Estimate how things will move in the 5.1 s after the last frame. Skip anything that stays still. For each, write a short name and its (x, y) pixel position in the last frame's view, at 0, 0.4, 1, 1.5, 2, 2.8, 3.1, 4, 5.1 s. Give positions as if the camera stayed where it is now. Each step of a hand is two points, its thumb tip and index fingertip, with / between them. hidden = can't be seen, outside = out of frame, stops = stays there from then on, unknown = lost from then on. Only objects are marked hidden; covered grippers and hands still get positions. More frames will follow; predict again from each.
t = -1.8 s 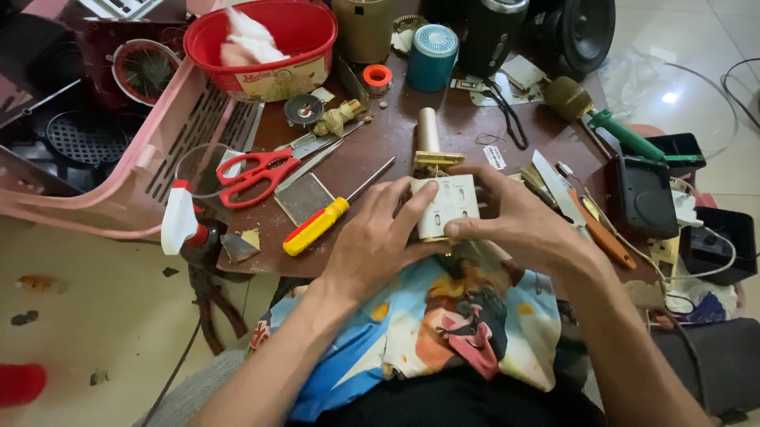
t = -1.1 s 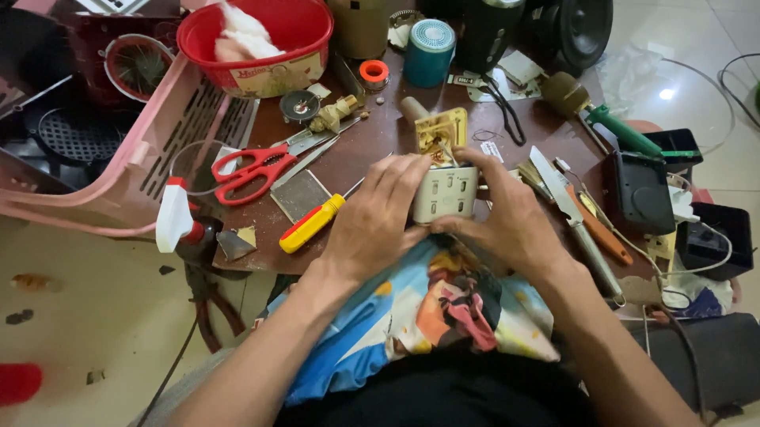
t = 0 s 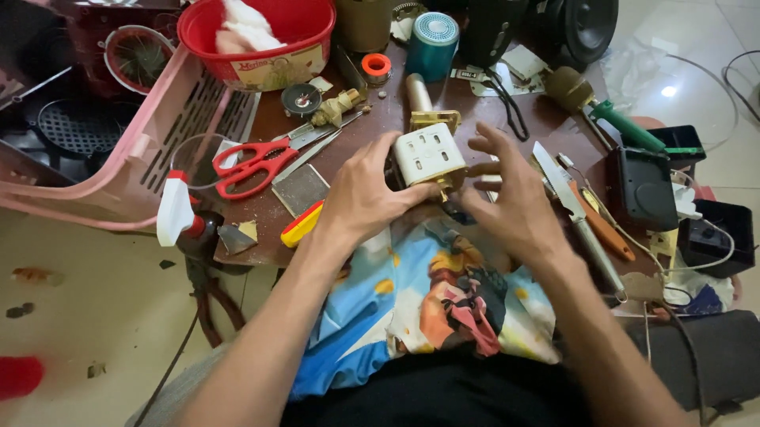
left hand: (439, 191)/(403, 137) (450, 170)/(403, 157) (458, 173)/(400, 149) (419, 152)/(408, 146) (415, 155)/(412, 149) (416, 151)/(415, 155) (416, 146)/(415, 151) (433, 155)/(415, 151) (414, 172)/(394, 158)
right hand: (464, 193)/(479, 122) (467, 194)/(490, 161) (433, 196)/(483, 143) (429, 196)/(485, 148) (431, 202)/(485, 154) (434, 206)/(481, 158) (438, 202)/(482, 151) (438, 195)/(477, 146) (430, 206)/(490, 144)

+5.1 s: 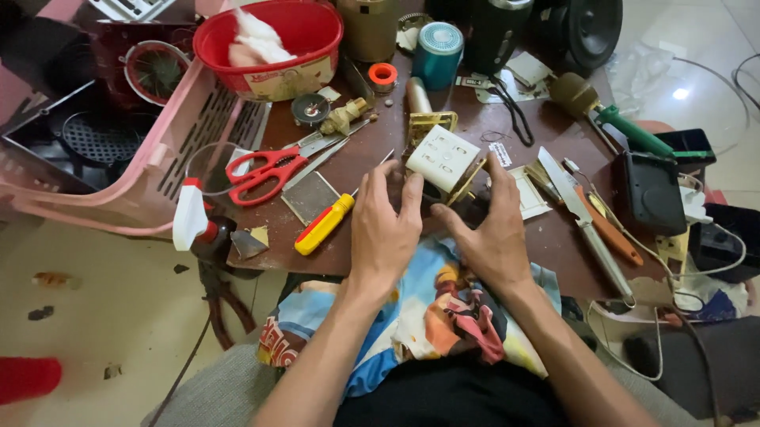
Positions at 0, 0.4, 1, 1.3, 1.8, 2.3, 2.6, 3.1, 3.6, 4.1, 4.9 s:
left hand: (420, 178)/(400, 165) (422, 190)/(403, 175) (425, 195)/(406, 173) (425, 197)/(405, 173) (429, 190)/(456, 152) (432, 199)/(458, 148) (430, 196)/(451, 143) (476, 204)/(434, 139) (478, 182)/(416, 146) (477, 180)/(434, 121) (479, 178)/(455, 134)
right hand: (436, 211)/(494, 150) (438, 206)/(492, 150) (441, 204)/(492, 151) (441, 204)/(491, 151) (449, 205)/(489, 151) (452, 206)/(487, 150) (452, 206)/(486, 150) (453, 215)/(483, 151) stops

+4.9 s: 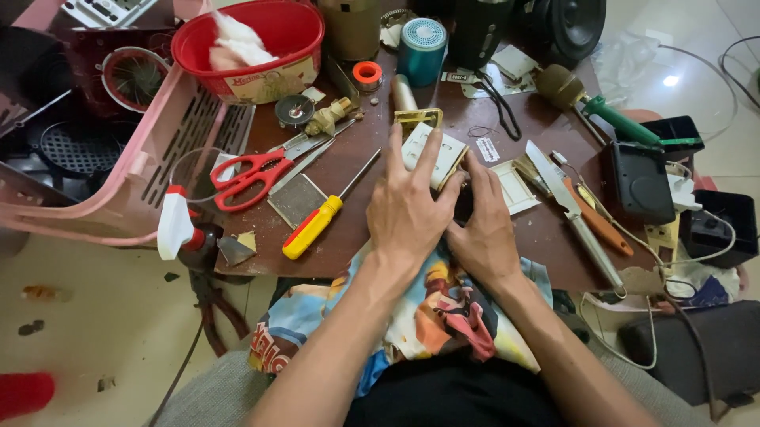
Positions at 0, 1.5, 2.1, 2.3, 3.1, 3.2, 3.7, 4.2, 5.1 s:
gold and white karaoke microphone body with handle: (432, 154) (433, 154) (433, 153) (430, 147) (399, 149) stops
cream square cover plate: (513, 187) (513, 187) (513, 187) (513, 187) (513, 187) (513, 187) (499, 186) (474, 188) (434, 168)
left hand: (464, 173)/(438, 130) (461, 178)/(429, 147) (458, 178)/(429, 146) (453, 160)/(418, 141) (352, 144)/(383, 156) (354, 146)/(385, 156) (351, 148)/(383, 156) (350, 149)/(384, 159) (356, 146)/(391, 154)
right hand: (445, 209)/(467, 145) (443, 210)/(468, 147) (443, 207)/(466, 146) (437, 200)/(508, 136) (425, 206)/(454, 150) (414, 213)/(438, 152) (480, 220)/(504, 200) (480, 217)/(525, 176) (427, 210)/(446, 120)

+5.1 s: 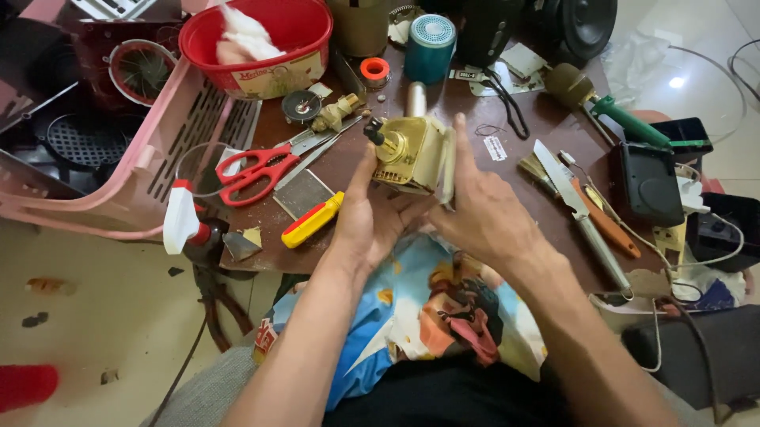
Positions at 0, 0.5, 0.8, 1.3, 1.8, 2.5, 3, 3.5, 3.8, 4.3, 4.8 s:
gold and white karaoke microphone body with handle: (411, 152) (413, 153) (414, 152) (418, 153) (422, 157) (419, 164) (412, 169) (410, 171) (411, 171) (411, 170) (424, 165)
cream square cover plate: (446, 167) (438, 162) (438, 159) (445, 162) (451, 169) (433, 178) (421, 181) (419, 183) (421, 182) (420, 181) (438, 177)
left hand: (367, 144)/(400, 152) (373, 147)/(408, 156) (370, 144)/(407, 154) (385, 146)/(389, 156) (400, 146)/(394, 154) (377, 144)/(412, 153) (368, 149)/(412, 149) (364, 152)/(407, 151) (364, 150)/(409, 151) (365, 152)/(408, 152) (381, 140)/(407, 144)
right hand: (437, 210)/(458, 119) (427, 199)/(450, 122) (427, 196)/(449, 119) (429, 193)/(456, 122) (429, 197)/(465, 131) (398, 212)/(451, 132) (394, 212)/(440, 132) (395, 212)/(447, 143) (398, 212)/(454, 149) (392, 210)/(446, 146) (405, 203)/(466, 147)

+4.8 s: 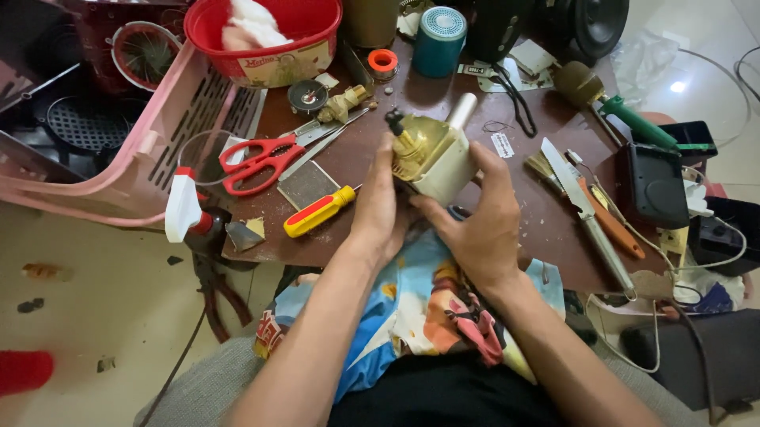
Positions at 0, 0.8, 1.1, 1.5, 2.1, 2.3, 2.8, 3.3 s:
gold and white karaoke microphone body with handle: (432, 159) (439, 158) (442, 157) (448, 157) (443, 161) (445, 159) stops
cream square cover plate: (448, 172) (454, 174) (458, 173) (463, 173) (458, 175) (460, 173) (460, 174) hidden
left hand: (390, 132)/(415, 138) (398, 134)/(412, 144) (399, 137)/(415, 149) (409, 134)/(418, 149) (404, 133)/(418, 145) (407, 131)/(419, 146) (406, 131)/(418, 146) (448, 146)/(418, 145)
right hand: (412, 197)/(476, 142) (420, 198)/(483, 138) (426, 195)/(488, 138) (433, 193)/(491, 135) (427, 196)/(488, 140) (428, 195)/(490, 138) (428, 196)/(487, 136) (448, 222)/(492, 152)

